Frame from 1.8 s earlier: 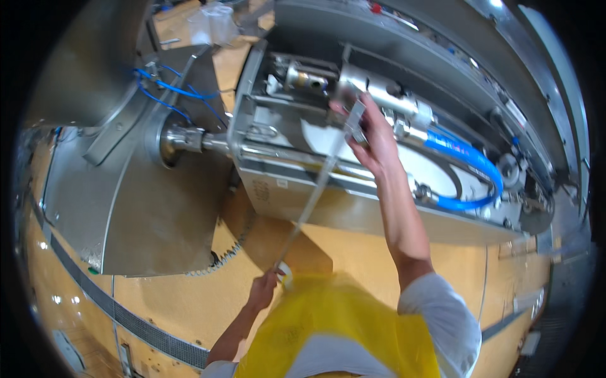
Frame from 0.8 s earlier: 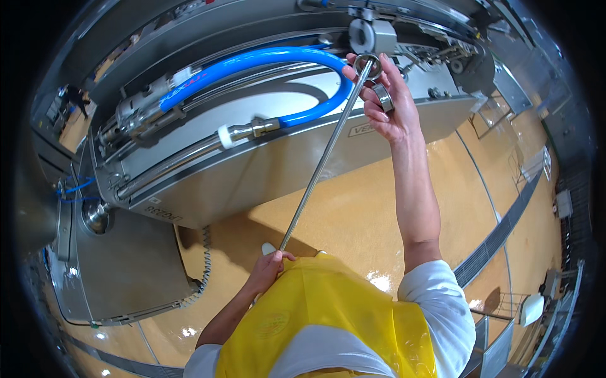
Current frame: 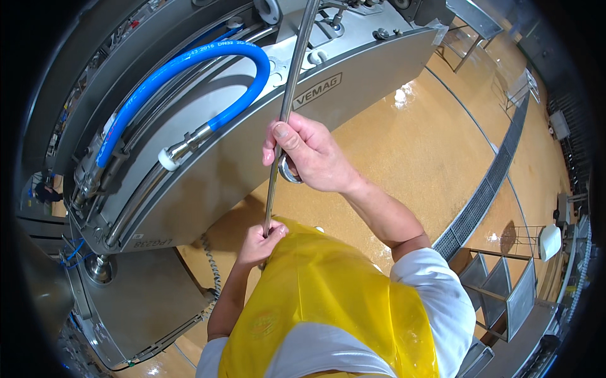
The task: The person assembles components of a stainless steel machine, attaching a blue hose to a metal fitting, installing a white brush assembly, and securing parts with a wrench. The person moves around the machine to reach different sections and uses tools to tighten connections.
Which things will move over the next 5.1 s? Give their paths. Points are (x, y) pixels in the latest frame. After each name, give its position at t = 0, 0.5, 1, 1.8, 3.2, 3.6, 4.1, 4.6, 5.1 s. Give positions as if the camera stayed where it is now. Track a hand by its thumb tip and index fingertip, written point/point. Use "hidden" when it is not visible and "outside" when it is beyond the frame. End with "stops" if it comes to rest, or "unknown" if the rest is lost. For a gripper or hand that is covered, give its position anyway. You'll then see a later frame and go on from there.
long thin steel tube: (286, 109) (279, 101) (292, 111) (184, 162) (197, 60) (185, 63) (196, 56) (195, 61) (184, 65)
steel coupling nut: (280, 151) hidden hidden (209, 239) hidden hidden hidden (134, 104) (135, 101)
shiny steel ring: (290, 170) (337, 78) (347, 45) hidden hidden hidden hidden hidden hidden
left hand: (281, 229)/(282, 223) (279, 192)/(282, 203) (275, 194)/(279, 208) (206, 235)/(216, 254) (196, 76)/(182, 83) (201, 72)/(190, 73) (185, 65)/(181, 63) (159, 80)/(159, 72) (154, 82)/(150, 79)
right hand: (279, 126)/(270, 147) (332, 64)/(333, 72) (350, 45)/(349, 43) (332, 33)/(331, 30) (227, 44)/(222, 35) (225, 35)/(222, 34) (226, 33)/(231, 33) (139, 109)/(129, 98) (139, 110)/(133, 98)

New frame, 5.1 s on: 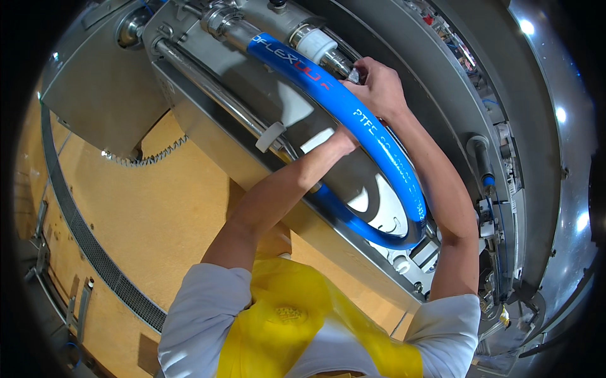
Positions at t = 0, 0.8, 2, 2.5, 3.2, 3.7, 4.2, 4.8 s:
long thin steel tube: (400, 146) (401, 136) (396, 127) hidden hidden (396, 122) (424, 163) (407, 146)
steel coupling nut: (354, 76) (344, 69) (341, 67) (344, 63) (338, 61) (337, 60) (340, 62) (344, 63)
left hand: (379, 103)/(383, 92) (382, 106)/(381, 96) (385, 104)/(386, 96) (384, 100)/(389, 92) (386, 106)/(387, 101) (386, 103)/(381, 91) (378, 98)/(368, 96) (287, 223)/(287, 219)
right hand: (342, 86)/(358, 70) (353, 57)/(349, 78) (343, 65)/(346, 76) (332, 70)/(353, 60) (337, 61)/(347, 69) (337, 63)/(341, 71) (443, 118)/(437, 118) (373, 256)/(386, 237)

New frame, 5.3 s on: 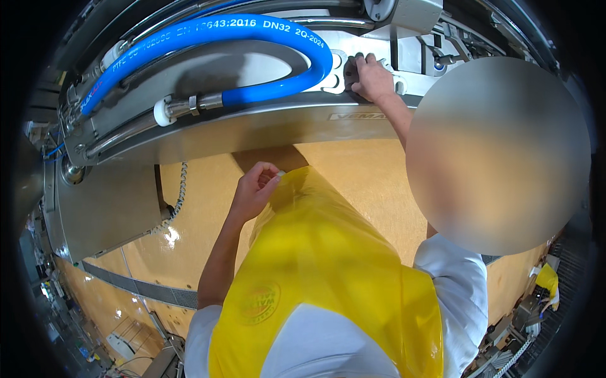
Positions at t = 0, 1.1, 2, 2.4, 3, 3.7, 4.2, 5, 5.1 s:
flat multi-jaw steel wrench: (348, 74) (328, 151) (117, 5) (120, 22) (139, 13) (116, 35) (108, 42) (122, 28) (122, 27)
left hand: (278, 179)/(276, 173) (321, 181)/(308, 170) (143, 50)/(142, 35) (118, 38)/(120, 36) (96, 43)/(106, 45) (138, 52)/(136, 36) (146, 48)/(149, 37) (97, 31)/(112, 36) (91, 35)/(108, 35)
right hand: (358, 84)/(361, 62) (358, 152)/(343, 129) unknown

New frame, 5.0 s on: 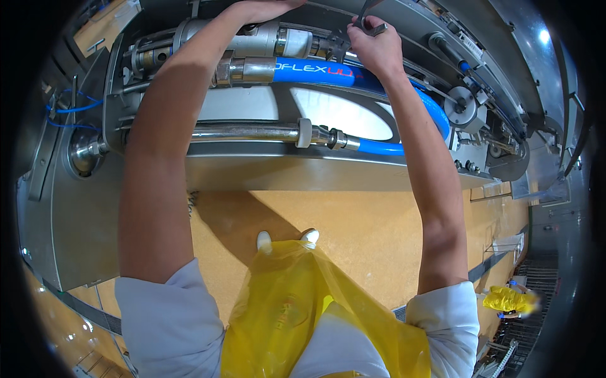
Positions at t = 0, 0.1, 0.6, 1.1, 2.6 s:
flat multi-jaw steel wrench: (352, 33) (351, 31) (337, 27) (348, 24) (337, 30)
left hand: (316, 0)/(281, 14) outside/(278, 8) outside/(284, 11) outside/(282, 11) (313, 23)/(281, 20)
right hand: (349, 28)/(354, 25) (347, 24)/(351, 22) (338, 9)/(341, 17) (346, 9)/(349, 18) (324, 19)/(330, 30)

